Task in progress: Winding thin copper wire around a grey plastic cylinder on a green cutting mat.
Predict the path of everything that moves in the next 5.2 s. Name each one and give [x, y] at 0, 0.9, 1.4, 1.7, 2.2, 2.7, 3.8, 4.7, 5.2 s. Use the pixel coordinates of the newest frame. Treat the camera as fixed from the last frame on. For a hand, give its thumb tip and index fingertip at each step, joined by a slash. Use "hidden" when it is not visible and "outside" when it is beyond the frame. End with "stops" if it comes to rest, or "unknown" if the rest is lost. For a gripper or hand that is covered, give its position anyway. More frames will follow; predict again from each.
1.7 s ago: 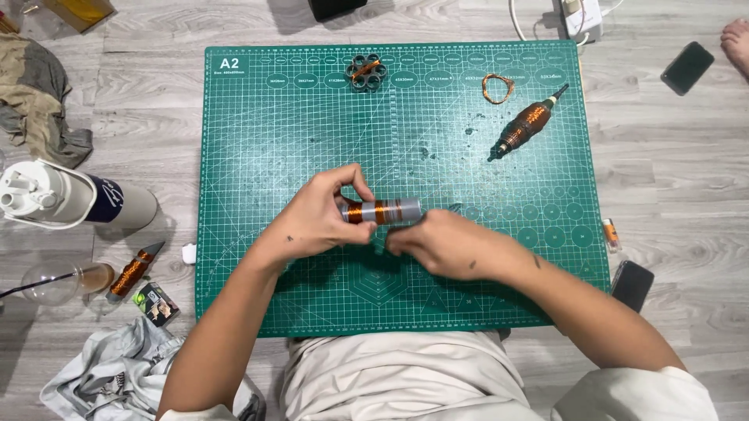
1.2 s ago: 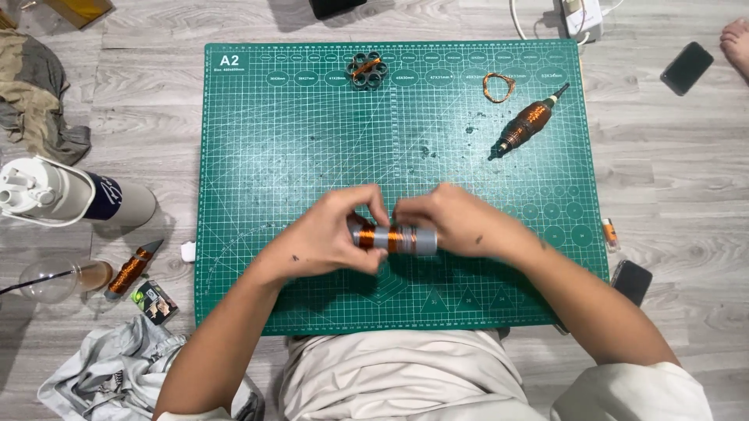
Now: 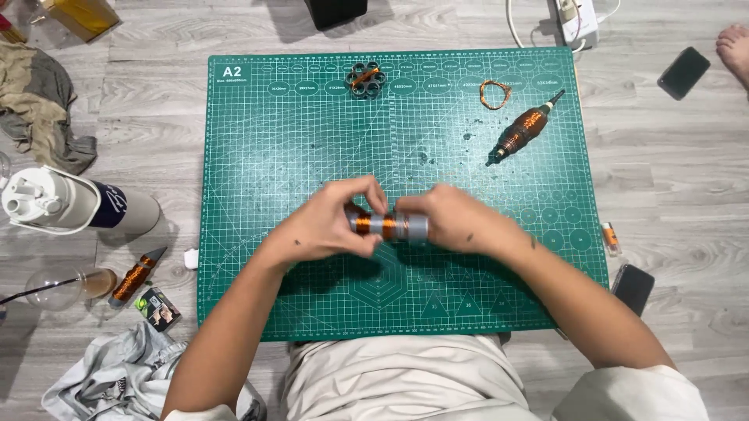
grey plastic cylinder wound with copper wire: [389, 226] [379, 210] [376, 200] [396, 225] [387, 211] [372, 192] [395, 212] [379, 202] [382, 200]
left hand: [382, 241]/[377, 214] [378, 228]/[368, 204] [373, 220]/[363, 194] [384, 243]/[386, 219] [379, 220]/[377, 204] [366, 201]/[359, 187] [387, 229]/[384, 202] [376, 220]/[364, 197] [379, 217]/[371, 191]
right hand: [418, 219]/[398, 212] [414, 212]/[391, 214] [416, 232]/[393, 234] [416, 194]/[394, 191] [425, 200]/[400, 203] [408, 247]/[394, 252] [429, 211]/[408, 216] [418, 233]/[395, 235] [416, 231]/[396, 233]

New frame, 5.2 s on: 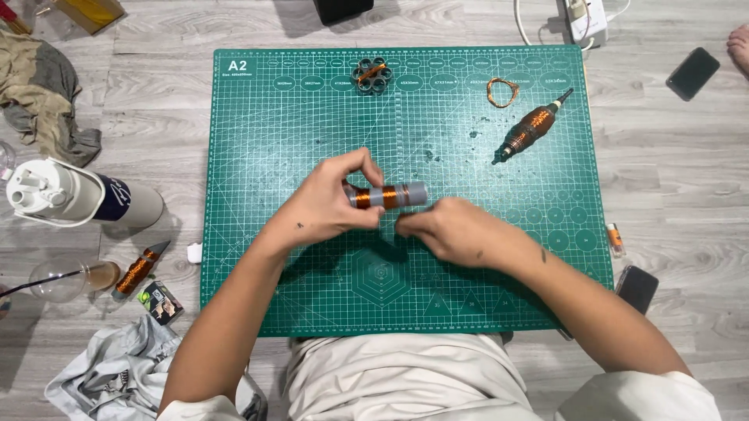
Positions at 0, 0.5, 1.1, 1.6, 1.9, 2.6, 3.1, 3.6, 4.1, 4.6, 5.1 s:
grey plastic cylinder wound with copper wire: [387, 196] [398, 215] [389, 216] [392, 228] [376, 197] [379, 198] [394, 218] [387, 170] [398, 205] [381, 173] [382, 180]
left hand: [384, 214]/[376, 187] [388, 232]/[388, 206] [379, 228]/[379, 203] [379, 244]/[379, 219] [376, 214]/[364, 188] [372, 217]/[364, 194] [382, 233]/[380, 213] [380, 186]/[376, 162] [386, 214]/[388, 196] [374, 182]/[374, 168] [376, 194]/[376, 171]
right hand: [421, 228]/[401, 230] [422, 204]/[398, 194] [414, 189]/[399, 192] [417, 189]/[392, 184] [413, 238]/[394, 241] [414, 242]/[402, 248] [418, 188]/[398, 186] [425, 186]/[406, 189] [423, 164]/[411, 173] [411, 196]/[407, 206] [421, 201]/[412, 205]

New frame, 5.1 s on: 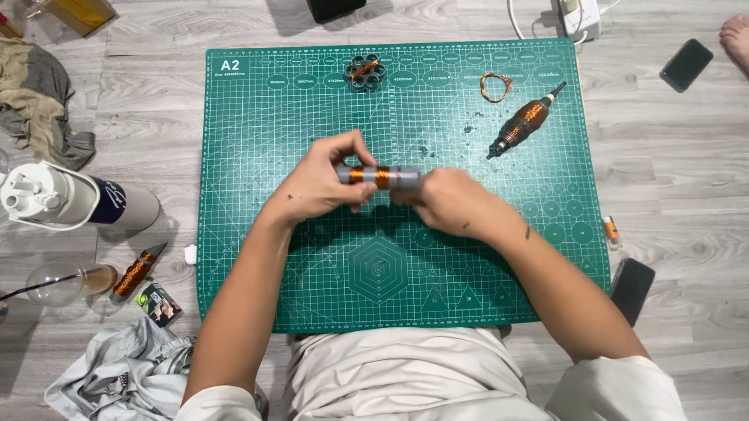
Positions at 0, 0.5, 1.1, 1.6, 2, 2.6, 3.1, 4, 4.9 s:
grey plastic cylinder wound with copper wire: [378, 177] [393, 205] [374, 164] [389, 200] [380, 188] [371, 149] [375, 150] [385, 159] [370, 148]
left hand: [372, 191]/[371, 167] [380, 219]/[384, 195] [373, 177]/[362, 158] [382, 215]/[384, 193] [378, 201]/[375, 177] [367, 156]/[378, 137] [373, 160]/[382, 135] [387, 179]/[394, 150] [377, 166]/[385, 147]
right hand: [416, 198]/[408, 201] [420, 173]/[404, 174] [408, 187]/[409, 197] [419, 172]/[420, 186] [423, 179]/[410, 189] [411, 185]/[409, 194] [409, 178]/[403, 175] [410, 171]/[407, 172] [413, 157]/[405, 159]

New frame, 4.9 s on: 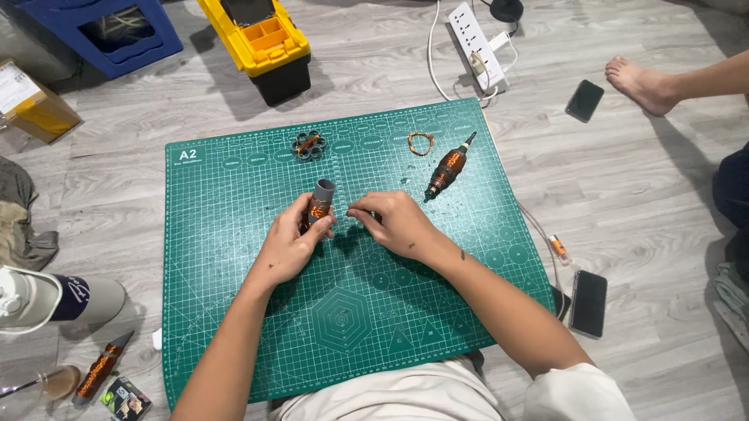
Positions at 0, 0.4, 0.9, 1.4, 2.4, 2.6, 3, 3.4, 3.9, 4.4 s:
grey plastic cylinder wound with copper wire: [318, 207] [325, 209] [343, 223] [352, 233] [323, 183] [327, 180] [340, 191] stops
left hand: [326, 222]/[332, 204] [329, 222]/[334, 207] [330, 234]/[336, 214] [341, 242]/[347, 221] [323, 171]/[334, 169] [328, 169]/[337, 168] [348, 182]/[353, 179] [343, 182]/[350, 180] [347, 186]/[348, 179] [349, 189]/[354, 180]
right hand: [355, 210]/[349, 212] [355, 218]/[347, 220] [356, 218]/[358, 220] [366, 216]/[359, 217] [371, 204]/[362, 198] [373, 209]/[361, 185] [377, 191]/[373, 189] [405, 158]/[410, 164] [437, 143]/[428, 128] [433, 146]/[420, 131]

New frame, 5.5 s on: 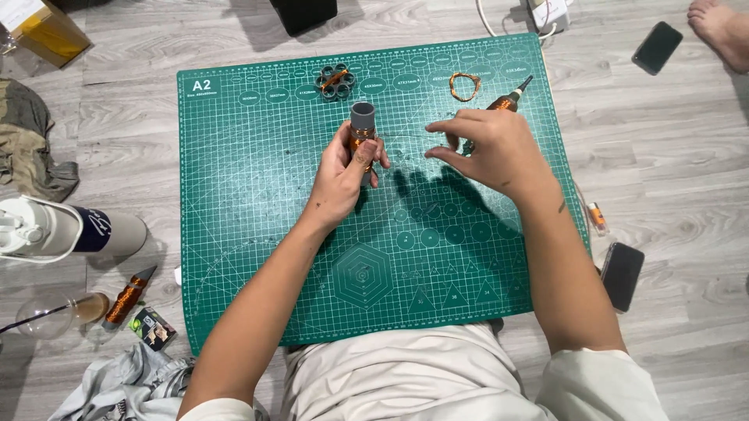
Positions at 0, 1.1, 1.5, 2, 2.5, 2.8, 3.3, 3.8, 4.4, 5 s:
grey plastic cylinder wound with copper wire: [363, 141] [352, 137] [356, 139] [358, 140] [360, 139] [363, 140] [372, 145] [365, 139] [292, 110] [364, 152]
left hand: [371, 139]/[380, 127] [361, 131]/[368, 129] [370, 140]/[374, 125] [373, 141]/[376, 129] [374, 141]/[378, 127] [378, 143]/[380, 130] [388, 152]/[388, 131] [379, 145]/[385, 137] [314, 111]/[314, 97] [382, 161]/[382, 145]
right hand: [431, 150]/[429, 130] [513, 91]/[521, 124] [507, 95]/[493, 92] [484, 104]/[468, 48] [495, 82]/[484, 119] [472, 107]/[472, 43] [507, 76]/[471, 71] [491, 88]/[480, 46] [493, 191]/[482, 186] [388, 167]/[379, 145]

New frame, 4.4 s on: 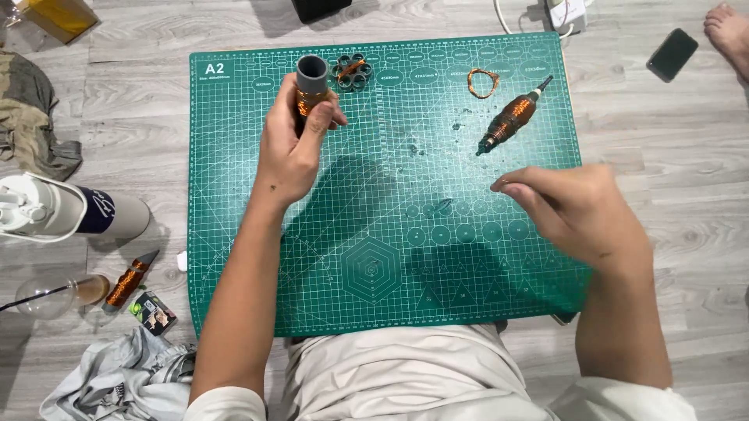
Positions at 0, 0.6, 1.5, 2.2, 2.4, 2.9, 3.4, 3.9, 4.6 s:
grey plastic cylinder wound with copper wire: [310, 99] [381, 146] [369, 143] [381, 151] [378, 149] [348, 134] [370, 144] [368, 138] [364, 137]
left hand: [333, 102]/[333, 87] [399, 156]/[399, 139] [389, 147]/[388, 152] [400, 157]/[388, 148] [395, 152]/[386, 151] [367, 136]/[368, 141] [387, 154]/[385, 153] [382, 152]/[386, 148] [363, 154]/[352, 126]
right hand: [510, 192]/[499, 186] [404, 162]/[396, 139] [404, 154]/[401, 148] [404, 154]/[402, 159] [406, 154]/[405, 159] [416, 137]/[409, 141] [400, 169]/[397, 148] [404, 165]/[398, 146] [402, 173]/[393, 179]

